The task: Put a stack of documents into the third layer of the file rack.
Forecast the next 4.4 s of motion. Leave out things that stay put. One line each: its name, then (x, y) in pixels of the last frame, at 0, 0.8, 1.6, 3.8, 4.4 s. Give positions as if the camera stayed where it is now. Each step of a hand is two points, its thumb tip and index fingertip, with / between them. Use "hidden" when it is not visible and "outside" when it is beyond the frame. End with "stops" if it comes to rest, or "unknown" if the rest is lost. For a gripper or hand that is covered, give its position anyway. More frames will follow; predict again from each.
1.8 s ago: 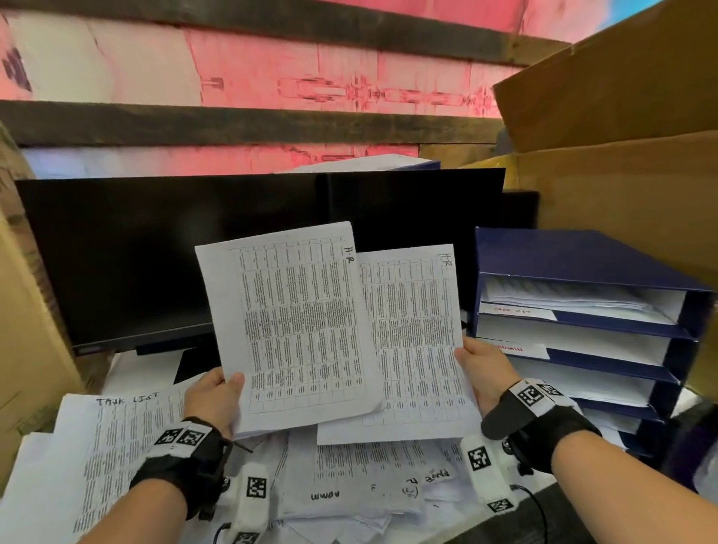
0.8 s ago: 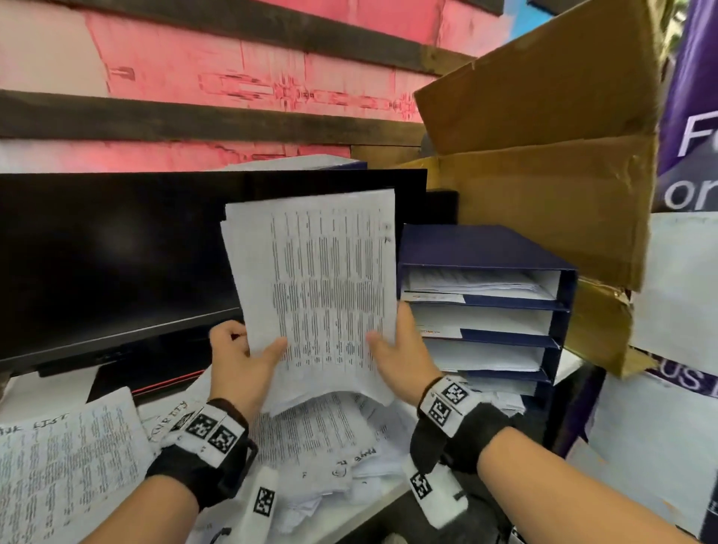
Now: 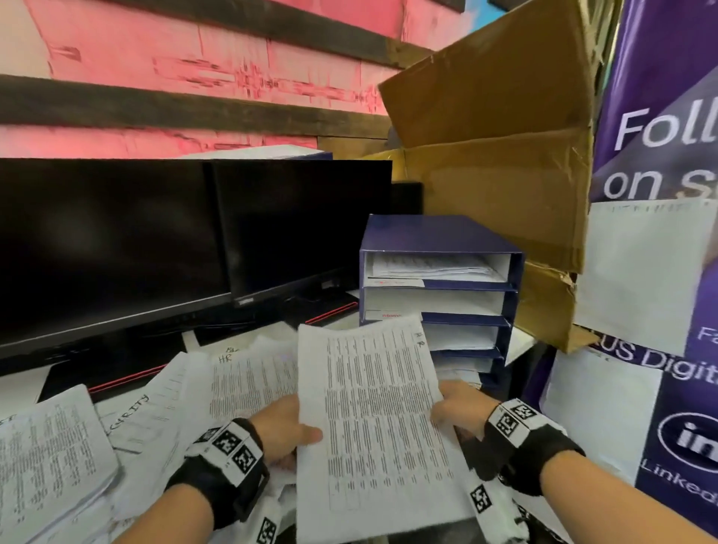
stack of printed papers marked H.R.: (376, 424) (435, 424) (454, 369) (429, 331) (429, 331)
left hand: (321, 437)/(334, 417) (363, 420)/(378, 412) (403, 384)/(409, 377) (376, 386)/(371, 390) (355, 361)/(356, 371)
right hand: (431, 421)/(416, 409) (510, 443)/(481, 440) (524, 359)/(505, 360) (446, 401)/(440, 376) (426, 382)/(419, 375)

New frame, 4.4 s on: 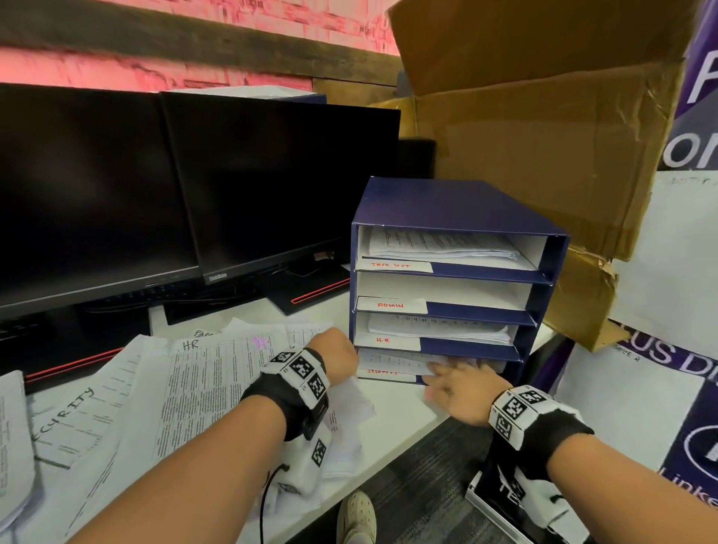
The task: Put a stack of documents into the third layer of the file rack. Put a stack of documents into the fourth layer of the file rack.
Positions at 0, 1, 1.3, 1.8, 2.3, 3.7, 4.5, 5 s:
stack of printed papers marked SECURITY: hidden hidden hidden hidden hidden (277, 348) (187, 345) (210, 359)
HR papers with a pink mark: (213, 393) (213, 393) (213, 393) (202, 422) (209, 414) (156, 401) (20, 257) (51, 366)
left hand: (345, 358)/(346, 367) (165, 399)/(159, 401) (180, 407)/(161, 395) (165, 411)/(138, 408) (143, 393)/(131, 389) (50, 398)/(54, 386) (34, 313)/(41, 330) (107, 348)/(115, 354)
right hand: (429, 386)/(421, 374) (306, 417)/(301, 389) (300, 422)/(305, 410) (292, 412)/(302, 379) (296, 419)/(285, 395) (319, 283)/(307, 284) (286, 196)/(277, 180) (275, 235)/(264, 214)

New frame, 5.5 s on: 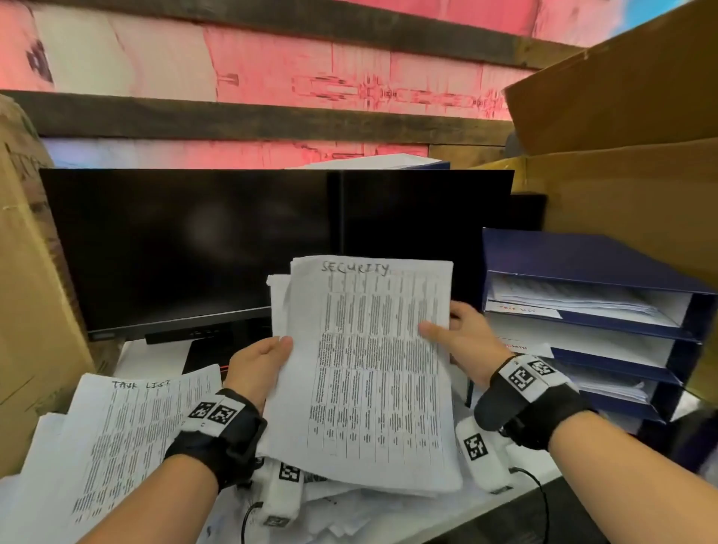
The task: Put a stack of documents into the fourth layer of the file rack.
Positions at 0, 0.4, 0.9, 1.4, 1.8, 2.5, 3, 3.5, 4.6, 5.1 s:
stack of printed papers marked SECURITY: (368, 370) (467, 467) (584, 534) (615, 527) (590, 457) (576, 467) (579, 464) (565, 438) (592, 414) (592, 414)
HR papers with a pink mark: (278, 314) (337, 387) (400, 411) (410, 427) (407, 420) (401, 419) (405, 418) (406, 417) (407, 415) (476, 455)
left hand: (288, 338)/(298, 343) (326, 362)/(330, 352) (355, 370)/(361, 371) (367, 391)/(364, 398) (357, 382)/(349, 389) (355, 381)/(344, 386) (357, 381)/(347, 387) (356, 378)/(347, 383) (355, 377)/(346, 385) (420, 385)/(428, 382)
right hand: (423, 325)/(429, 306) (486, 411)/(468, 385) (611, 492)/(607, 481) (626, 471)/(618, 466) (620, 421)/(630, 416) (599, 450)/(606, 448) (637, 433)/(635, 437) (598, 434)/(610, 443) (565, 420)/(567, 421) (557, 385)/(533, 394)

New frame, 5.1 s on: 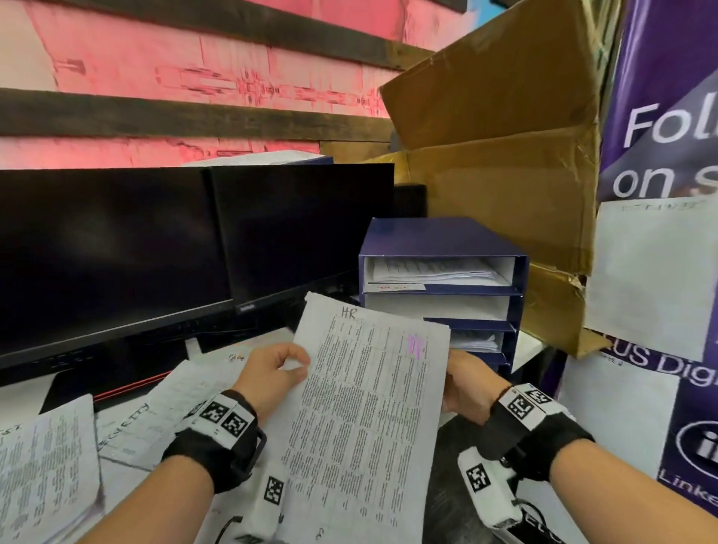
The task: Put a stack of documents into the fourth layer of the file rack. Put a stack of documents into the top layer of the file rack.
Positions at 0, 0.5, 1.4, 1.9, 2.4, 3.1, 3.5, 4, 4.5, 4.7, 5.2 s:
HR papers with a pink mark: (359, 426) (441, 415) (441, 366) (453, 337) (431, 328) (392, 332) stops
stack of printed papers marked TASK LIST: hidden (316, 358) (316, 358) (316, 358) (316, 358) (303, 391) (301, 385) (303, 374) (300, 332) (301, 324) (228, 245)
printed sheet marked SECURITY and ADMIN: (157, 421) (157, 421) (157, 421) (157, 421) (157, 421) (217, 416) (222, 433) (244, 431) (226, 405) (218, 406) (193, 411)
left hand: (305, 372)/(308, 368) (372, 385)/(382, 369) (363, 368)/(368, 373) (386, 346)/(393, 349) (366, 359)/(371, 353) (249, 432)/(234, 422) (239, 428)/(232, 426) (181, 432)/(118, 425) (146, 392)/(148, 392) (145, 387)/(150, 378) (142, 364)/(146, 365)
right hand: (420, 349)/(404, 361) (486, 377)/(472, 367) (481, 365)/(468, 373) (490, 365)/(483, 379) (457, 349)/(453, 341) (337, 390)/(335, 390) (327, 406)/(335, 386) (334, 390)/(335, 381) (342, 315)/(335, 315) (342, 296)/(332, 296) (307, 195)/(294, 194)

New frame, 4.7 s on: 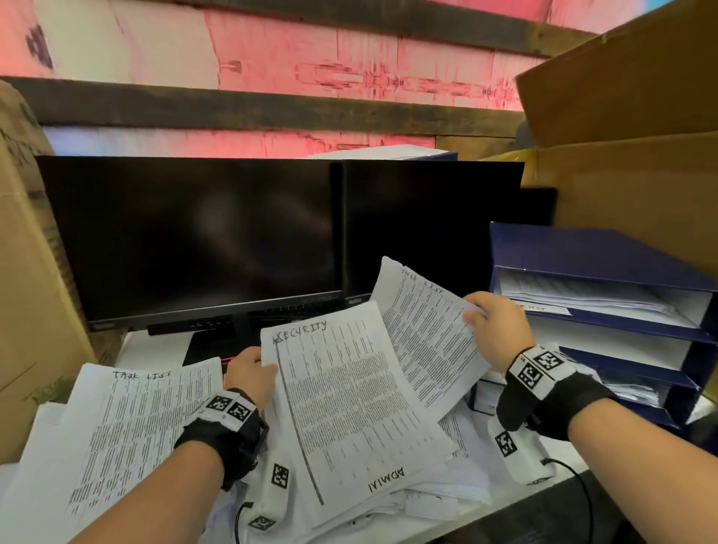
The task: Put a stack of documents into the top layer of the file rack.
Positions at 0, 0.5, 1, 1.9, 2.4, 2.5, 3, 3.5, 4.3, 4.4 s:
stack of printed papers marked TASK LIST: (432, 334) (381, 245) (400, 288) (407, 377) (408, 384) (407, 385) (404, 370) (396, 365) (491, 371) (509, 370)
printed sheet marked SECURITY and ADMIN: (350, 406) (337, 408) (318, 407) (315, 375) (311, 297) (314, 295) (306, 283) (309, 287) (392, 300) (405, 296)
left hand: (270, 363)/(274, 356) (271, 342)/(275, 345) (238, 353)/(260, 342) (339, 322)/(331, 300) (326, 320)/(319, 302) (330, 319)/(324, 302) (323, 306)/(312, 292) (340, 314)/(323, 279) (411, 329)/(415, 322) (416, 329)/(423, 317)
right hand: (469, 308)/(456, 306) (462, 197)/(447, 194) (468, 240)/(452, 247) (448, 281)/(417, 260) (444, 334)/(449, 310) (446, 342)/(445, 322) (446, 324)/(444, 308) (441, 326)/(443, 309) (525, 340)/(525, 327) (541, 342)/(541, 329)

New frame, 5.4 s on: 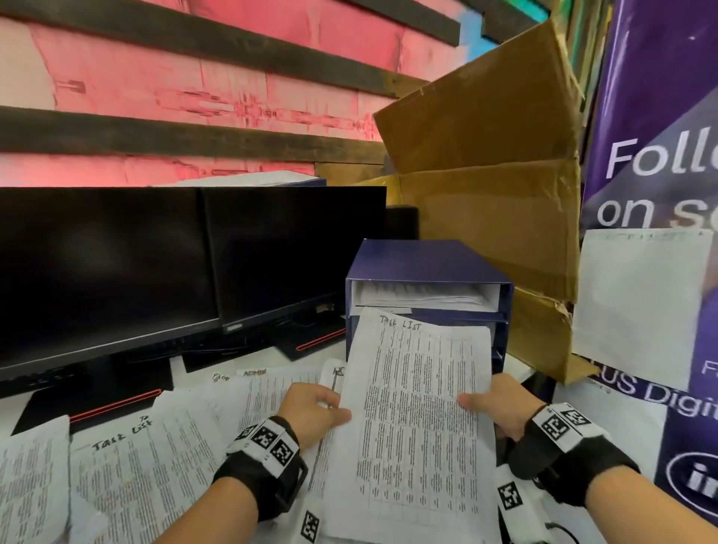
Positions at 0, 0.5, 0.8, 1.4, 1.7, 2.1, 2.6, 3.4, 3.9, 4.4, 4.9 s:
stack of printed papers marked TASK LIST: (415, 426) (428, 446) (435, 462) (432, 462) (432, 468) (433, 474) (444, 492) (433, 435) (432, 381) (418, 342) (419, 312)
printed sheet marked SECURITY and ADMIN: (325, 432) (336, 445) (338, 473) (335, 485) (336, 495) (338, 503) (345, 520) (342, 471) (400, 507) (390, 461) (372, 435)
left hand: (351, 414)/(346, 411) (362, 408)/(358, 406) (362, 428)/(357, 424) (359, 420)/(357, 426) (352, 418)/(346, 440) (364, 436)/(354, 449) (374, 465)/(350, 471) (362, 384)/(368, 400) (368, 367)/(378, 378) (359, 330)/(369, 346) (337, 386)/(354, 379)
right hand: (456, 400)/(456, 393) (462, 426)/(464, 413) (476, 449)/(464, 434) (461, 430)/(455, 430) (457, 439)/(455, 439) (470, 451)/(460, 448) (495, 485)/(482, 477) (483, 391)/(470, 385) (483, 344)/(472, 334) (468, 360)/(457, 358) (466, 329)/(465, 334)

